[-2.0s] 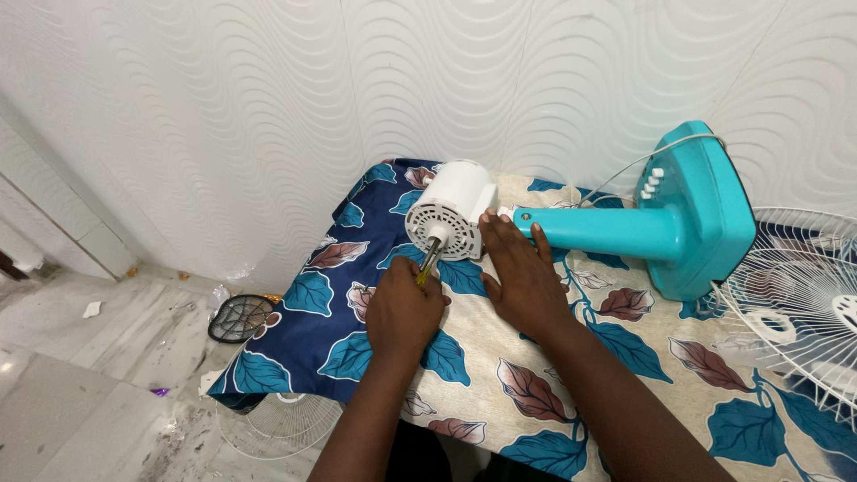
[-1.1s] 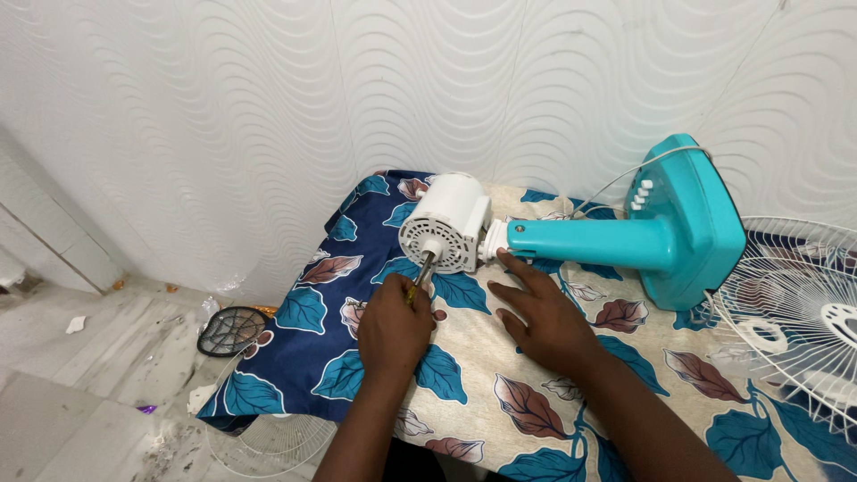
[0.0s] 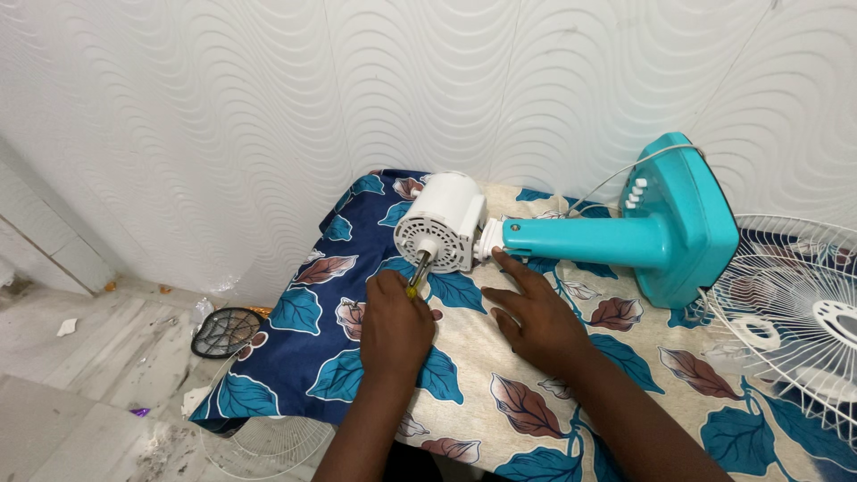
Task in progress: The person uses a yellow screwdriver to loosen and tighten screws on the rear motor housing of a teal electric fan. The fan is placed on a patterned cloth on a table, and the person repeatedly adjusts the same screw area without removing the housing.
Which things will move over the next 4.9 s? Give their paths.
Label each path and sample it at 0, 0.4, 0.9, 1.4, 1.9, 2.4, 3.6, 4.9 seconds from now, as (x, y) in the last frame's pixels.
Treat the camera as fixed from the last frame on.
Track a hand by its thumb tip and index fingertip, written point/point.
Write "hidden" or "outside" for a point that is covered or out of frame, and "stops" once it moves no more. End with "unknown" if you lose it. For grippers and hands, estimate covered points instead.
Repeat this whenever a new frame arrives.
left hand: (418, 292)/(402, 284) (417, 285)/(409, 298) (416, 285)/(411, 304) (423, 298)/(403, 288) (421, 295)/(405, 286) (425, 298)/(406, 287) (413, 283)/(406, 294) (418, 284)/(409, 294)

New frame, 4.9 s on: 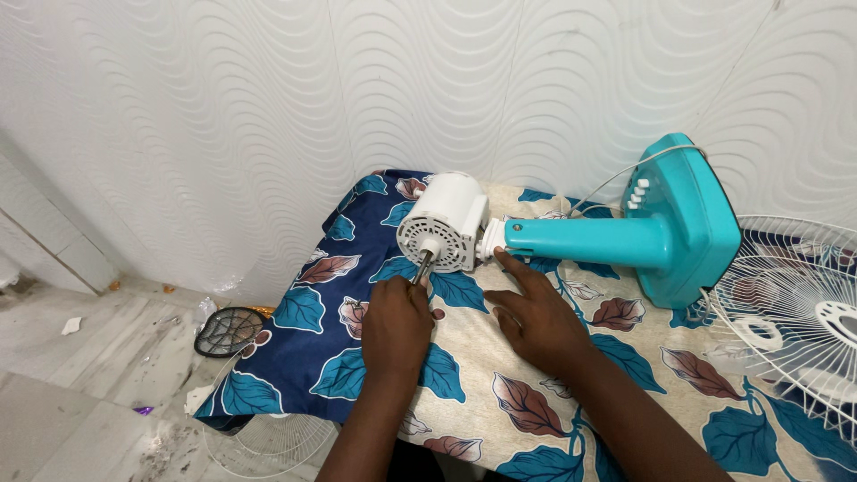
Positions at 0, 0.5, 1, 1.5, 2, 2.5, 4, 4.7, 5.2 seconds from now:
yellow screwdriver: (416, 288) (413, 289) (420, 301) (434, 297) (430, 306) (443, 315) (469, 282) (475, 278) (476, 274)
left hand: (420, 283)/(411, 292) (425, 284)/(409, 290) (430, 295)/(413, 303) (423, 290)/(428, 308) (414, 274)/(422, 277) stops
right hand: (499, 317)/(487, 300) (497, 317)/(487, 300) (493, 314)/(484, 290) (453, 341)/(437, 285) (426, 368)/(426, 321) (452, 336)/(448, 314) (483, 295)/(482, 274) (488, 292)/(488, 271) (492, 285)/(492, 267)

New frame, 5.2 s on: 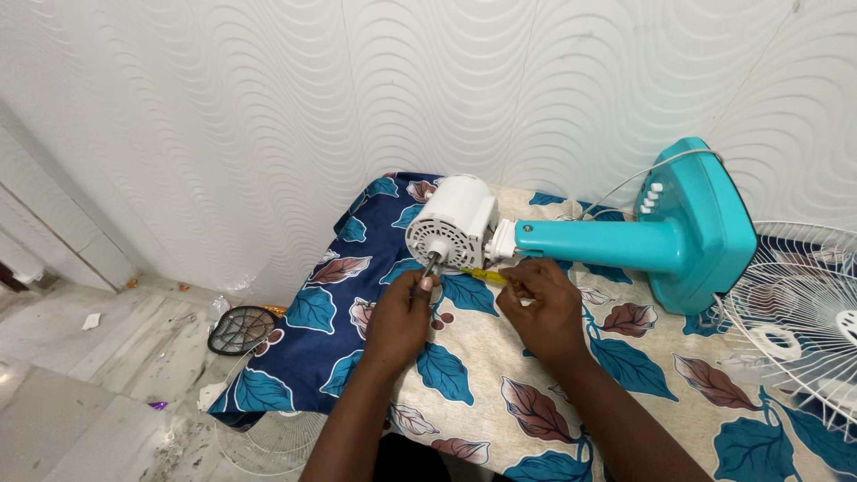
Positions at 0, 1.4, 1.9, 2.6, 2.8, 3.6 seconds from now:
yellow screwdriver: (489, 277) (490, 276) (492, 278) (492, 280) (493, 282) (478, 307)
left hand: (429, 276)/(439, 282) (443, 268)/(430, 265) (444, 273)/(432, 275) (402, 284)/(391, 276) (360, 299)/(353, 296) (451, 259)/(432, 241)

